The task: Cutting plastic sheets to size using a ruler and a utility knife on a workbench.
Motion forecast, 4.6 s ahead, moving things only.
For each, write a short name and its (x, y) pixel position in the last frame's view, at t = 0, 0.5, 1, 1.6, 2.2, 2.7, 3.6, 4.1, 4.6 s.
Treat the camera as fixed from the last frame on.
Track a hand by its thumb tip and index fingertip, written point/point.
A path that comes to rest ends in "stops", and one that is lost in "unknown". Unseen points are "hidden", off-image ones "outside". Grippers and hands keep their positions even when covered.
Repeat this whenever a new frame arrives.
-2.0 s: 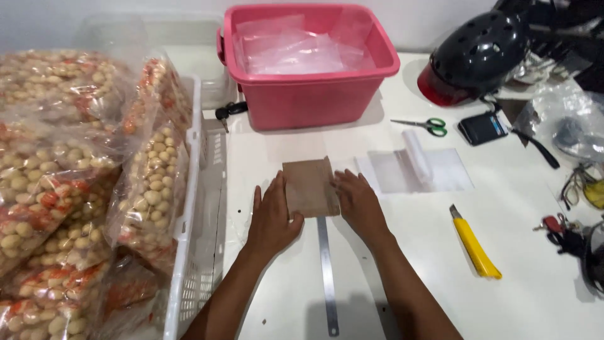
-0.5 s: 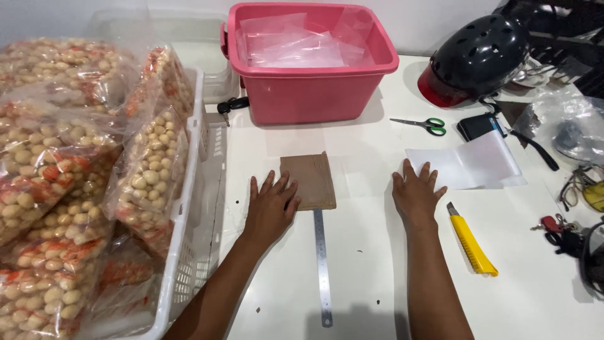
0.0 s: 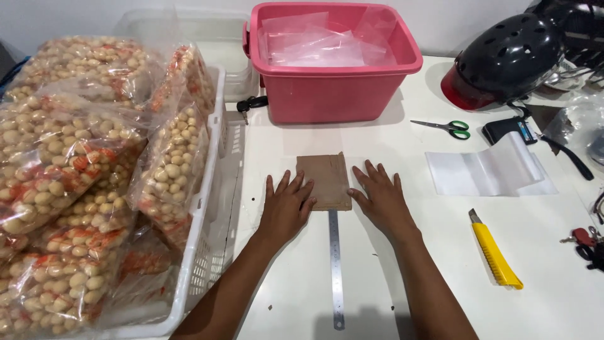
steel ruler: (336, 267) (337, 265) (351, 319) (341, 184) stops
yellow utility knife: (494, 251) (494, 251) (494, 251) (494, 251) (494, 251) (494, 251) (494, 251) (491, 247) (374, 184)
left hand: (315, 197)/(313, 182) (312, 200)/(312, 183) (318, 201)/(314, 182) (317, 203)/(313, 182) (326, 192)/(316, 178) (342, 190)/(342, 167) (347, 202)/(343, 170) stops
right hand: (349, 190)/(354, 169) (342, 313)/(332, 287) (370, 332)/(369, 314) (321, 239)/(330, 198) (336, 212)/(338, 186) (361, 192)/(368, 169) (386, 196)/(402, 164) (489, 256)/(501, 252) (378, 190)/(370, 171)

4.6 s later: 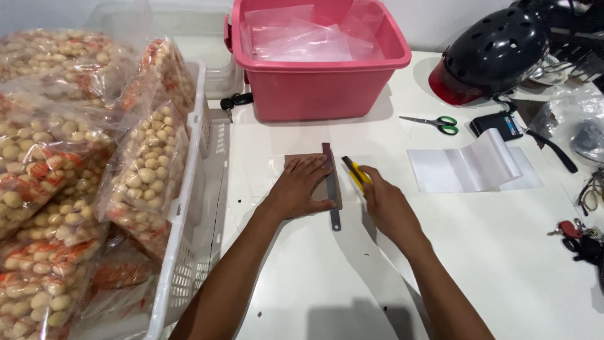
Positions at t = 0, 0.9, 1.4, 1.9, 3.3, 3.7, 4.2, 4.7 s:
yellow utility knife: (364, 183) (348, 178) (365, 205) (346, 171) (375, 170) (348, 173) (338, 173) (364, 174)
right hand: (368, 190)/(360, 170) (345, 171)/(342, 182) (368, 208)/(362, 193) (345, 171)/(341, 162) (345, 190)/(361, 167) (353, 181)/(348, 156) (342, 180)/(338, 160) (370, 193)/(356, 171)

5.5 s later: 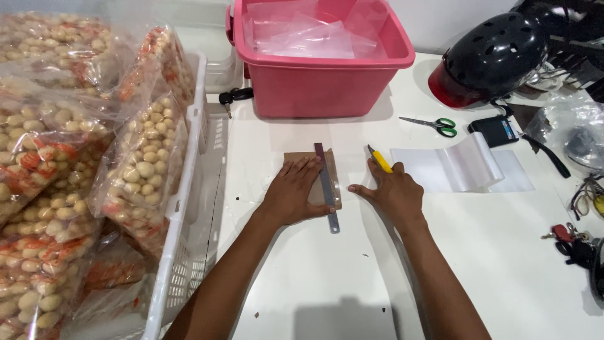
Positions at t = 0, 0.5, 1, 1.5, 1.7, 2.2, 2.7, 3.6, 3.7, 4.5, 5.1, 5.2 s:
yellow utility knife: (385, 167) (364, 159) (342, 175) (339, 172) (351, 205) (375, 164) (377, 163) (389, 167) stops
small clear plastic sheet: hidden hidden hidden hidden hidden (295, 180) (295, 180) (292, 177) (291, 177) (310, 172) (314, 177) (316, 179)
left hand: (335, 209)/(321, 166) (335, 209)/(322, 167) (336, 210)/(322, 167) (334, 210)/(321, 167) (334, 210)/(320, 166) (335, 210)/(321, 167) (333, 209)/(319, 168) (326, 199)/(314, 160) (312, 179)/(309, 159) (315, 167)/(314, 157) (292, 179)/(286, 160) (294, 178)/(292, 168)
right hand: (351, 185)/(373, 163) (362, 175)/(357, 145) (341, 180)/(339, 157) (338, 177)/(333, 158) (353, 207)/(342, 193) (342, 184)/(362, 163) (341, 185)/(365, 161) (366, 176)/(380, 158) (363, 178)/(377, 160) (344, 181)/(365, 146) (345, 178)/(341, 176) (344, 179)/(340, 176)

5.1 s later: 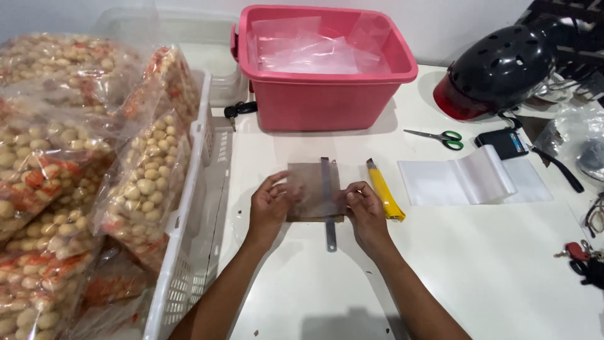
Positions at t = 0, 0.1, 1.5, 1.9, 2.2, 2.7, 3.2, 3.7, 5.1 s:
small clear plastic sheet: (316, 191) (319, 193) (319, 199) (318, 193) (319, 196) (321, 195) (325, 204) (321, 189) (322, 192)
left hand: (294, 193)/(288, 173) (297, 192)/(294, 182) (295, 185)/(295, 187) (293, 184)/(298, 185) (293, 186)/(296, 186) (300, 197)/(302, 189) (303, 199)/(304, 193) (293, 183)/(300, 179) (290, 182)/(284, 178)
right hand: (348, 192)/(344, 190) (347, 193)/(343, 190) (349, 193)/(348, 189) (349, 193)/(346, 184) (350, 192)/(348, 181) (345, 198)/(348, 193) (341, 203)/(344, 197) (348, 192)/(352, 192) (366, 200)/(348, 194)

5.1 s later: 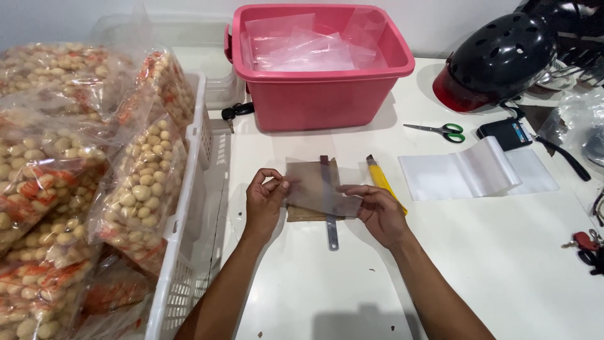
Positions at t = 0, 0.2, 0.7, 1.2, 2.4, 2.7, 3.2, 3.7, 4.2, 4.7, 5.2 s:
small clear plastic sheet: (321, 191) (323, 193) (322, 191) (327, 197) (325, 202) (325, 206) (329, 202) (323, 197) (329, 190) stops
left hand: (288, 183)/(282, 179) (294, 186)/(284, 183) (296, 188)/(294, 182) (301, 196)/(305, 193) (298, 210)/(312, 206) (306, 212)/(313, 214) (325, 226)/(319, 186) (319, 215)/(313, 178) (309, 193)/(309, 178) (313, 198)/(309, 179) (308, 200)/(307, 179)
right hand: (366, 197)/(347, 192) (353, 198)/(340, 188) (340, 208)/(342, 187) (345, 200)/(344, 190) (344, 206)/(337, 197) (344, 211)/(339, 205) (336, 208)/(337, 191) (338, 210)/(340, 180) (349, 201)/(349, 181) (345, 194)/(344, 181) (351, 199)/(348, 177)

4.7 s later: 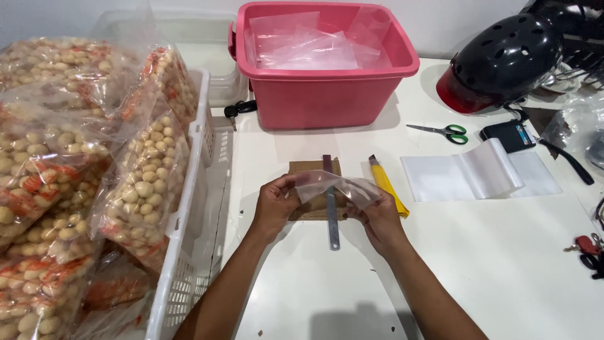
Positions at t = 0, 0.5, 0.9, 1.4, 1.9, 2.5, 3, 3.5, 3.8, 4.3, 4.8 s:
small clear plastic sheet: (334, 189) (333, 191) (333, 198) (329, 197) (332, 194) (331, 192) (331, 196) (331, 203) (331, 199) (324, 199) (329, 213)
left hand: (315, 197)/(311, 178) (310, 198)/(309, 177) (305, 206)/(316, 178) (308, 208)/(314, 171) (309, 190)/(306, 177) (311, 198)/(308, 177) (312, 193)/(310, 184) (321, 202)/(315, 190) (316, 197)/(311, 187) (299, 179)/(307, 180) (326, 219)/(332, 218)
right hand: (347, 193)/(347, 180) (353, 199)/(351, 176) (349, 206)/(340, 189) (350, 218)/(346, 185) (349, 225)/(350, 181) (355, 195)/(366, 181) (349, 195)/(372, 162) (337, 208)/(361, 167) (357, 197)/(386, 158) (356, 199)/(369, 167) (335, 218)/(329, 210)

